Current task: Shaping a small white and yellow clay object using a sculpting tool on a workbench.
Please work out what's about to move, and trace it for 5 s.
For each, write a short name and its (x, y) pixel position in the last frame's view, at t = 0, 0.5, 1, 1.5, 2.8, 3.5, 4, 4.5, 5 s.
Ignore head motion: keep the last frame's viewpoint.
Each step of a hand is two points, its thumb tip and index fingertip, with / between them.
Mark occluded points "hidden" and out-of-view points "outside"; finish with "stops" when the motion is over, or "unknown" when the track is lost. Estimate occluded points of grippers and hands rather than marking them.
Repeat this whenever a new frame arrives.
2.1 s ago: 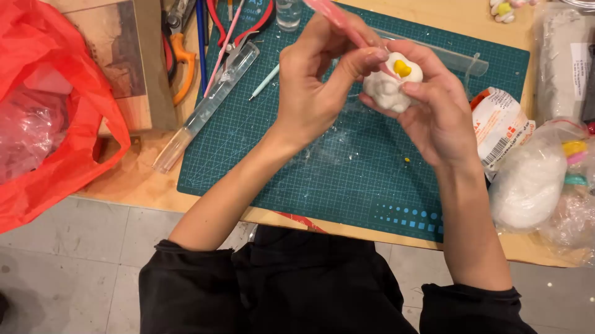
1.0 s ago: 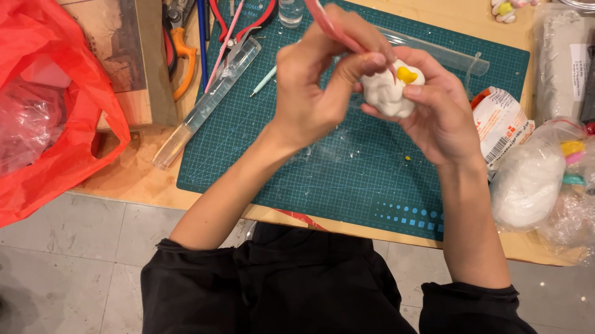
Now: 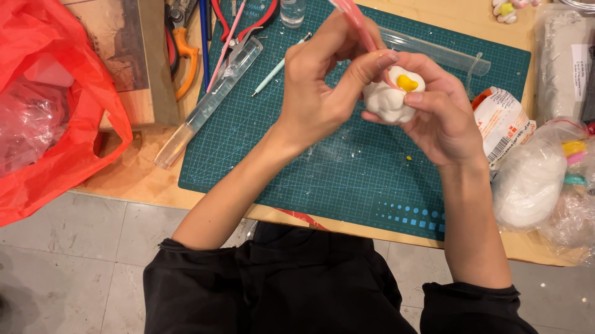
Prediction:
white and yellow clay figure: (393, 95) (389, 99) (390, 100) (390, 103) (388, 107) (386, 110) (385, 111) (386, 98) (386, 100)
left hand: (388, 56)/(380, 53) (383, 40)/(366, 50) (379, 36)/(365, 50) (384, 43)/(366, 53) (389, 40)/(372, 52) (394, 43)/(379, 51) (391, 44)/(375, 45) (389, 42)/(373, 51) (391, 42)/(381, 33)
right hand: (411, 93)/(387, 61) (406, 99)/(382, 67) (404, 101)/(383, 68) (406, 101)/(380, 70) (407, 101)/(371, 75) (405, 104)/(371, 81) (403, 106)/(371, 83) (407, 92)/(379, 61) (405, 99)/(379, 64)

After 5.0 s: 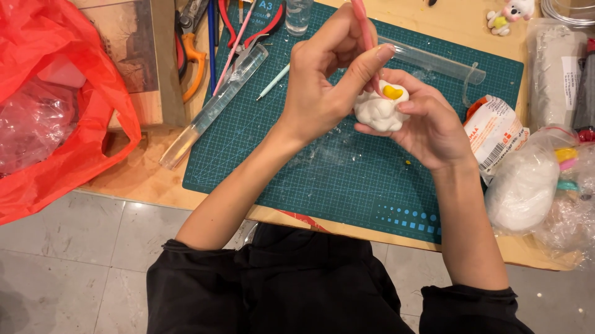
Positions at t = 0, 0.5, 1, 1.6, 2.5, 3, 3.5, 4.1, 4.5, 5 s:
pink sculpting tool: (367, 39) (372, 41) (368, 42) (364, 40) (367, 41) (363, 42) (362, 44) (355, 37) (358, 37) (359, 40)
left hand: (386, 50)/(376, 43) (392, 54)/(379, 49) (388, 54)/(374, 55) (386, 54)/(374, 53) (385, 55)/(375, 55) (382, 52)/(370, 54) (382, 54)/(367, 59) (373, 44)/(363, 46) (379, 48)/(367, 51) (379, 53)/(368, 52)
right hand: (400, 105)/(375, 72) (397, 105)/(375, 73) (396, 105)/(375, 70) (394, 102)/(374, 69) (391, 108)/(372, 75) (390, 111)/(369, 77) stops

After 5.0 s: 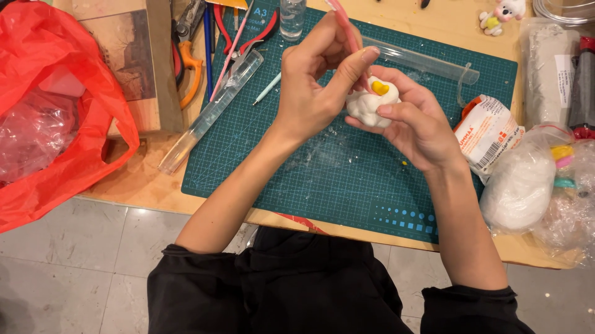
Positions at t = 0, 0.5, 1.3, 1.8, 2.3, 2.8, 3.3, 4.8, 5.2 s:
white and yellow clay figure: (373, 102) (374, 103) (381, 95) (384, 88) (383, 82) (387, 82) (388, 83) (399, 77) (395, 78)
pink sculpting tool: (351, 41) (353, 41) (356, 49) (353, 83) (372, 114) (361, 114) (363, 106) (351, 64) (344, 81)
left hand: (372, 53)/(361, 52) (373, 53)/(360, 54) (378, 64)/(364, 63) (383, 81)/(372, 85) (390, 104)/(378, 100) (393, 101)/(376, 97) (391, 96)/(377, 94) (375, 64)/(372, 73) (372, 79)/(370, 82)
right hand: (382, 109)/(364, 69) (382, 108)/(366, 69) (378, 101)/(375, 61) (398, 91)/(382, 54) (396, 94)/(380, 57) (404, 88)/(388, 52) (403, 89)/(389, 50) (407, 87)/(411, 42) (404, 86)/(405, 43)

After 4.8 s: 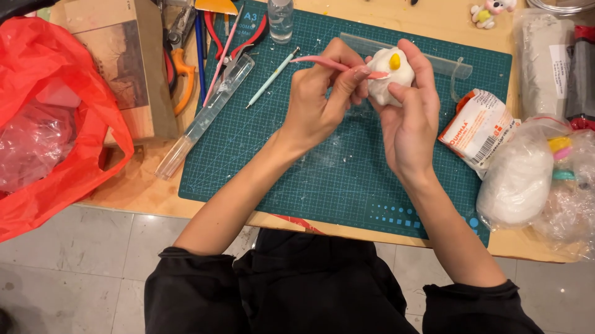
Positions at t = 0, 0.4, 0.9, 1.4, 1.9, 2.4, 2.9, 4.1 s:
white and yellow clay figure: (390, 77) (386, 78) (383, 81) (379, 86) stops
pink sculpting tool: (339, 67) (333, 84) (341, 89) (341, 95) (339, 92) (345, 91) (338, 84) (333, 87)
left hand: (363, 66)/(362, 75) (362, 81)/(360, 83) (361, 82)/(357, 85) (354, 91)/(356, 91) (360, 87)/(358, 90) (371, 84)/(362, 88) (366, 83)/(362, 85) (362, 86)/(364, 86)
right hand: (398, 87)/(400, 42) (395, 86)/(395, 43) (391, 88)/(388, 48) (395, 89)/(382, 53) (390, 91)/(381, 51) (384, 93)/(385, 54) (380, 98)/(384, 52) (364, 96)/(378, 56)

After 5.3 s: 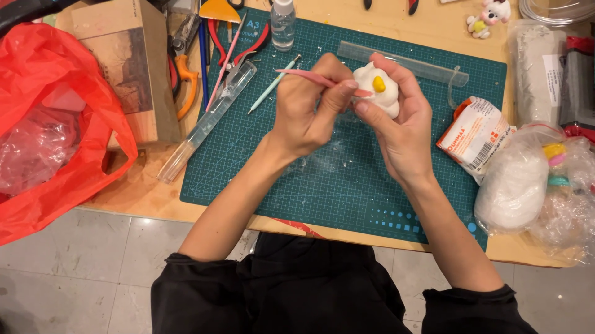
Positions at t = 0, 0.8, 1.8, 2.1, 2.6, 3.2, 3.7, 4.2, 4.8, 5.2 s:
white and yellow clay figure: (377, 90) (376, 93) (363, 105) (361, 112) (358, 118) (360, 119) (359, 122) (369, 103) (370, 96) (373, 95)
pink sculpting tool: (325, 82) (329, 88) (313, 65) (322, 61) (314, 49) (328, 55) (329, 55) (331, 73) (332, 105) (333, 110)
left hand: (352, 77)/(352, 89) (361, 94)/(352, 100) (339, 70)/(351, 79) (345, 68)/(348, 81) (329, 44)/(332, 68) (351, 63)/(349, 82) (353, 65)/(348, 84) (356, 80)/(355, 88) (361, 99)/(351, 106) (365, 104)/(358, 103)
right hand: (359, 106)/(375, 58) (358, 110)/(372, 70) (353, 128)/(357, 84) (357, 125)/(350, 85) (364, 128)/(343, 91) (364, 126)/(344, 91) (363, 130)/(343, 95) (360, 121)/(359, 67) (360, 116)/(361, 67) (361, 112)/(367, 64)

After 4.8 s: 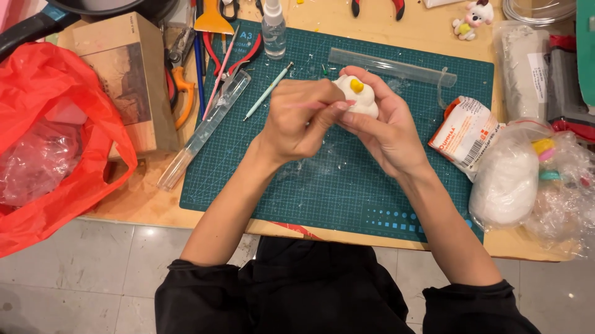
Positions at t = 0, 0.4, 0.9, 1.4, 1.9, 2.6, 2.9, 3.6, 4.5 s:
white and yellow clay figure: (357, 96) (360, 95) (362, 93) (372, 86) (375, 85) (371, 87) stops
pink sculpting tool: (318, 106) (319, 111) (326, 115) (333, 119) (339, 123) (327, 108) (325, 103) (325, 110) (297, 102)
left hand: (346, 99)/(337, 107) (349, 104)/(343, 103) (356, 105)/(343, 105) (365, 112)/(356, 110) (368, 119)/(356, 115) (354, 100)/(352, 103) (349, 98)/(349, 103) (355, 103)/(347, 106) (329, 92)/(323, 99)
right hand: (348, 116)/(348, 70) (349, 112)/(353, 67) (347, 112)/(359, 64) (361, 109)/(384, 52) (369, 109)/(388, 53) (365, 118)/(386, 53) (366, 117)/(387, 53) (365, 120)/(386, 52) (374, 91)/(372, 54)

